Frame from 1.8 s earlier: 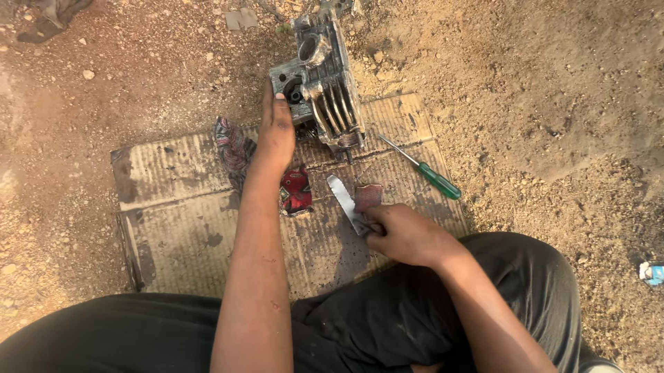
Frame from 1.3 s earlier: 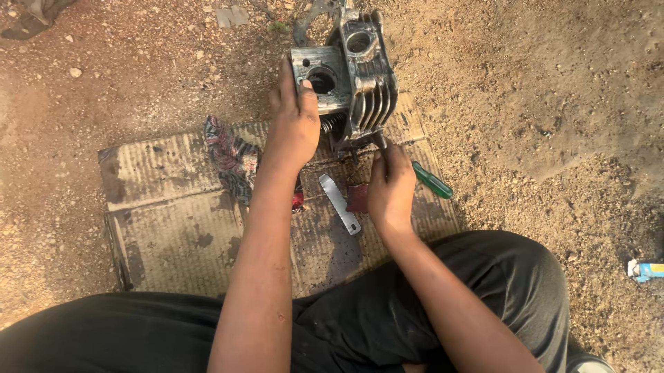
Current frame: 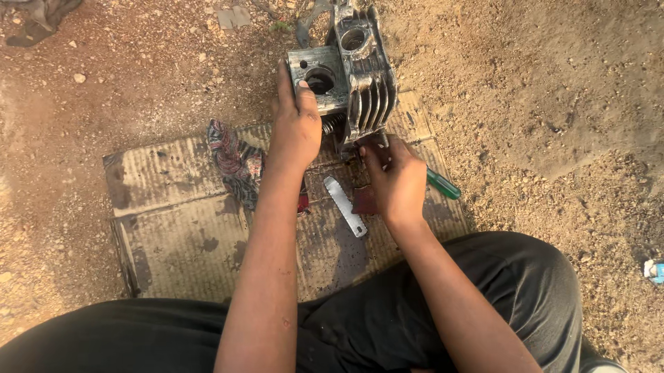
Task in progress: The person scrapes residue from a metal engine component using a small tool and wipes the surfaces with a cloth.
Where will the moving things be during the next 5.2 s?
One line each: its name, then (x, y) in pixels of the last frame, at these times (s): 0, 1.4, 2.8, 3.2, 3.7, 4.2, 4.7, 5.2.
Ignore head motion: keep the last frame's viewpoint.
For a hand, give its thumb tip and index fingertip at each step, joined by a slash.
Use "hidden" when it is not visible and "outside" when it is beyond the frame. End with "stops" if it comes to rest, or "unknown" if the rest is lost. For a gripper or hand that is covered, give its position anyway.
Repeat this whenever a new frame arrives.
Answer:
finned metal cylinder head: (345, 81) (345, 79) (343, 77) (345, 75) (348, 76) (328, 76) (312, 76) (316, 83)
folded maroon sandpaper piece: (378, 152) (375, 171) (362, 146) (361, 146) (364, 145) (360, 144) (346, 141) (348, 142)
left hand: (302, 82)/(278, 62) (299, 83)/(279, 63) (299, 82)/(278, 65) (301, 85)/(277, 66) (304, 82)/(279, 64) (287, 90)/(270, 71) (270, 99)/(260, 83) (275, 97)/(265, 81)
right hand: (368, 149)/(382, 151) (383, 169)/(388, 170) (360, 152)/(359, 137) (352, 169)/(353, 139) (361, 181)/(361, 147) (361, 172)/(356, 144) (349, 170)/(345, 147) (394, 170)/(368, 148)

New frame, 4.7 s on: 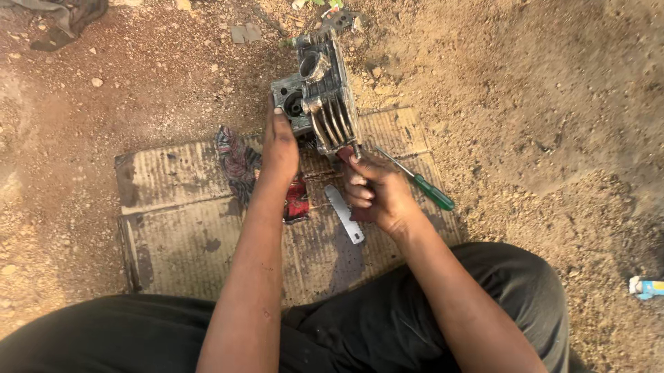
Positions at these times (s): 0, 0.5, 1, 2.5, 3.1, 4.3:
folded maroon sandpaper piece: (347, 154) (348, 155) (349, 156) (360, 166) (353, 158) (349, 156)
right hand: (347, 181)/(345, 160) (389, 183)/(367, 161) (349, 179)/(345, 155) (362, 176)/(367, 181) (356, 165)/(355, 165) (358, 179)/(346, 154)

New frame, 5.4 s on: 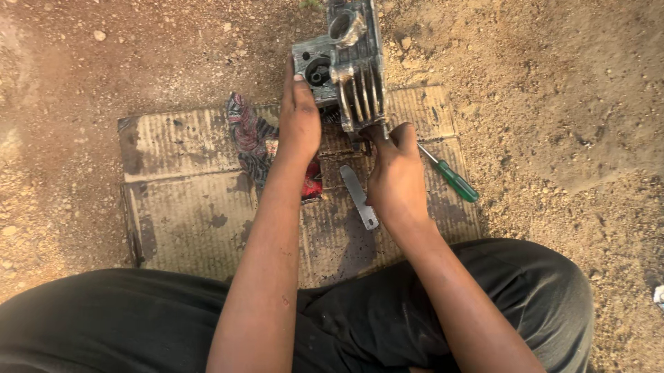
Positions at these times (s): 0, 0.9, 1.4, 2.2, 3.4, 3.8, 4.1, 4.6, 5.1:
finned metal cylinder head: (344, 65) (344, 62) (383, 61) (386, 59) (395, 64) (404, 65) (405, 67) (406, 63) (395, 61)
folded maroon sandpaper piece: (372, 131) (371, 130) (408, 136) (397, 135) (409, 151) (408, 144) stops
left hand: (299, 75)/(289, 55) (297, 73)/(288, 53) (334, 68)/(306, 41) (344, 69)/(312, 38) (354, 68)/(323, 28) (371, 68)/(338, 30) (376, 71)/(343, 27) (374, 67)/(343, 26) (356, 69)/(328, 29)
right hand: (383, 157)/(376, 129) (376, 184)/(383, 135) (407, 147)/(405, 145) (402, 152)/(394, 132) (419, 159)/(409, 156) (407, 149)/(411, 146) (400, 140)/(406, 145) (396, 138)/(402, 146) (396, 138)/(403, 135)

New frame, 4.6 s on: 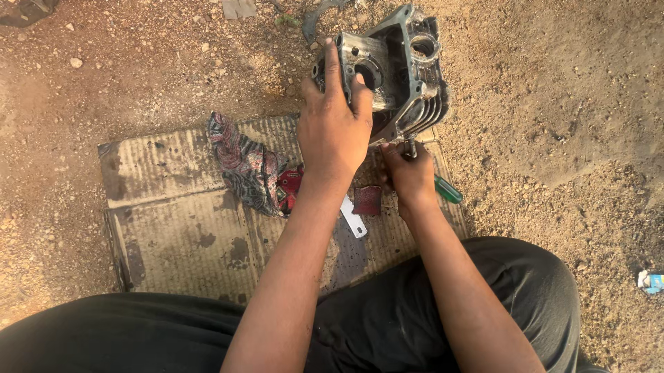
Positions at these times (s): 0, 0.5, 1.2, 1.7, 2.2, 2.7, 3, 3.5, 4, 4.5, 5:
finned metal cylinder head: (390, 75) (379, 74) (372, 73) (394, 77) (403, 82) (407, 81) (389, 82) (376, 74) (378, 74) (381, 74) (384, 72)
folded maroon sandpaper piece: (400, 149) (397, 148) (397, 151) hidden hidden hidden hidden hidden hidden (410, 143) (385, 153)
left hand: (359, 80)/(326, 42) (341, 83)/(311, 45) (330, 86)/(302, 49) (371, 78)/(341, 32) (385, 77)/(362, 27) (396, 78)/(374, 21) (353, 80)/(333, 38) (337, 80)/(312, 37) (336, 78)/(315, 40) (341, 76)/(317, 36) (345, 78)/(321, 35)
right hand: (384, 146)/(391, 153) (384, 147)/(391, 143) (397, 147)/(395, 150) (389, 144)/(393, 146) (390, 149)/(386, 153) (386, 146)/(382, 156) (387, 148)/(390, 144) (387, 145)/(395, 159) (384, 148)/(389, 146) (413, 153)/(412, 143) (374, 150)/(377, 151)

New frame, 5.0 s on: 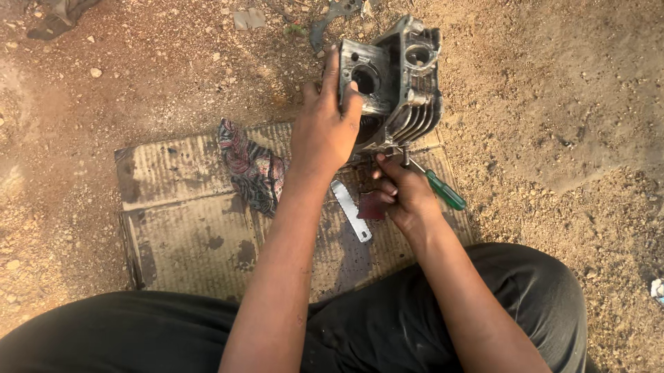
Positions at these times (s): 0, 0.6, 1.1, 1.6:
finned metal cylinder head: (390, 83) (396, 88) (416, 95) (438, 109)
left hand: (353, 88)/(330, 47) (363, 95)/(341, 54) (396, 105)/(371, 52) (451, 107)/(411, 42)
right hand: (381, 158)/(384, 159) (400, 148)/(417, 142) (410, 154)/(424, 140) (405, 161)/(404, 161)

